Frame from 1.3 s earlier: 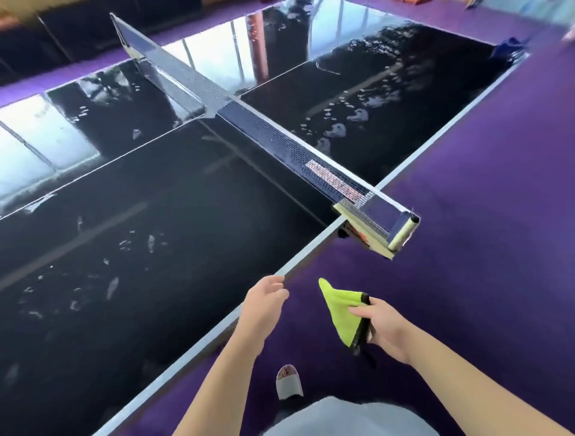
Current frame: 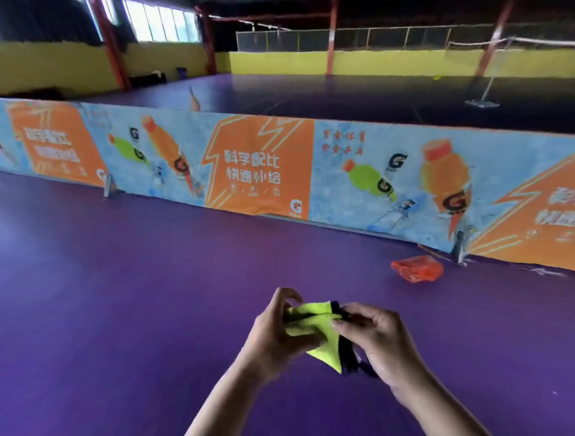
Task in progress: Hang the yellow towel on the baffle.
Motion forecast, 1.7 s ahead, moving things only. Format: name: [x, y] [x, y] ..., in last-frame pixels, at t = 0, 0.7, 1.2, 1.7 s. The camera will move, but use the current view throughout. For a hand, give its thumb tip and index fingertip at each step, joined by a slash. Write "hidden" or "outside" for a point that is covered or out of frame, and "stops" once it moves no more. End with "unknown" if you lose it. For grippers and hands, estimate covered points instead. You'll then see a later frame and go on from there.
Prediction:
yellow towel with black trim: [323, 333] [341, 182] [336, 136] [344, 119]
left hand: [320, 342]/[302, 307] [320, 177]/[324, 183] [339, 133]/[336, 138] [329, 116]/[331, 114]
right hand: [328, 327]/[330, 323] [344, 177]/[347, 178] [340, 133]/[340, 136] [361, 115]/[361, 115]

